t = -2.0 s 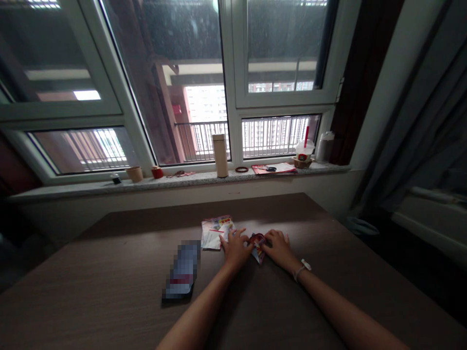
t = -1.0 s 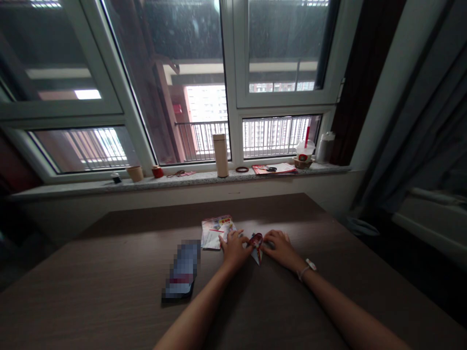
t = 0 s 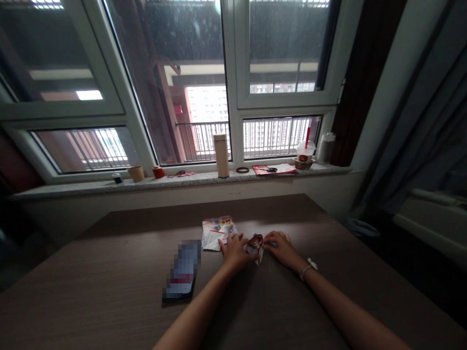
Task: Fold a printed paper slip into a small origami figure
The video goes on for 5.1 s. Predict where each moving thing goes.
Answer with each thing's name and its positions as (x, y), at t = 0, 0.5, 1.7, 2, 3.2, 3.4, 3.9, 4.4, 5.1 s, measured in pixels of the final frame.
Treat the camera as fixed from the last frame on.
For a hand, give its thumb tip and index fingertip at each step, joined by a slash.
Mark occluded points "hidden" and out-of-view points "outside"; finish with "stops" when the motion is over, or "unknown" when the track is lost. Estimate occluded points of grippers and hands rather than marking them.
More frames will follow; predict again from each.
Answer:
left hand: (257, 255)/(251, 244) (257, 256)/(250, 242) (257, 256)/(250, 243) (256, 248)/(252, 245) (250, 235)/(252, 239) (250, 233)/(251, 235) (253, 241)/(253, 241) (256, 242)/(255, 242) (252, 239)/(253, 239)

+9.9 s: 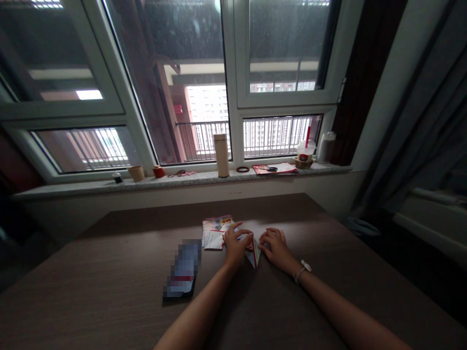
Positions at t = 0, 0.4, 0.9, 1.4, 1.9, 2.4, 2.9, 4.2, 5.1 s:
folded printed origami paper: (254, 252) (254, 252) (252, 252) (255, 250) (263, 244) (263, 244) (259, 246) stops
left hand: (250, 234)/(251, 234) (252, 235)/(253, 235) (251, 234)/(252, 235) (250, 235)/(252, 233) (250, 241)/(251, 238) (252, 245)/(253, 242) stops
right hand: (261, 246)/(259, 247) (258, 241)/(258, 241) (258, 246)/(259, 247) (262, 245)/(261, 245) (271, 240)/(269, 241) (271, 240)/(268, 240) (268, 242)/(266, 242) (264, 244)/(264, 245) (256, 247)/(263, 246)

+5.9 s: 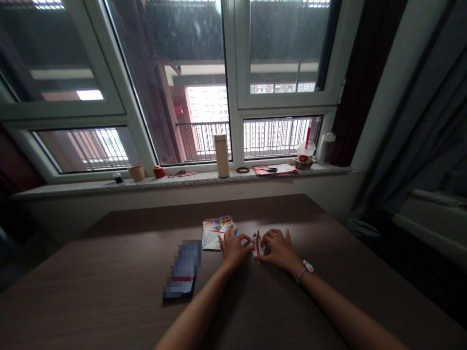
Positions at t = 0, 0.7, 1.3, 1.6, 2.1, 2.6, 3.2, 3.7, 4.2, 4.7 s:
right hand: (257, 259)/(262, 248) (261, 246)/(264, 246) (263, 242)/(262, 243) (262, 243)/(262, 245) (261, 241)/(260, 242) (259, 240)/(258, 239) (263, 238)/(262, 240) (262, 240)/(261, 242) (261, 242)/(260, 243) (261, 244)/(260, 245)

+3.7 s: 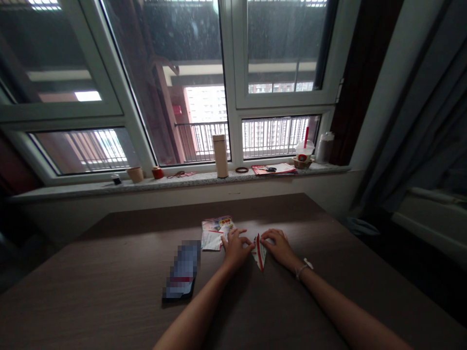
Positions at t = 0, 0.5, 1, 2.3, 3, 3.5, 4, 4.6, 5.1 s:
folded printed origami paper: (260, 252) (259, 253) (258, 256) (261, 261) (260, 262) stops

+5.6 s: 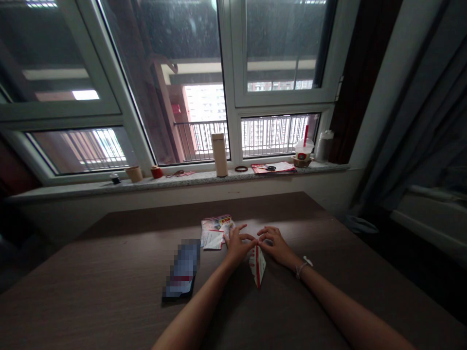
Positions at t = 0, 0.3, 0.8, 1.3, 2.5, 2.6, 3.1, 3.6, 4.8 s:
folded printed origami paper: (258, 263) (258, 265) (257, 252) (256, 249) stops
left hand: (256, 241)/(255, 241) (254, 242)/(254, 242) (250, 238)/(251, 236) (250, 245)/(250, 245) (255, 246)/(253, 245) (254, 245)/(254, 244) (256, 245)/(255, 243) (252, 245)/(253, 242) (254, 252)/(253, 245)

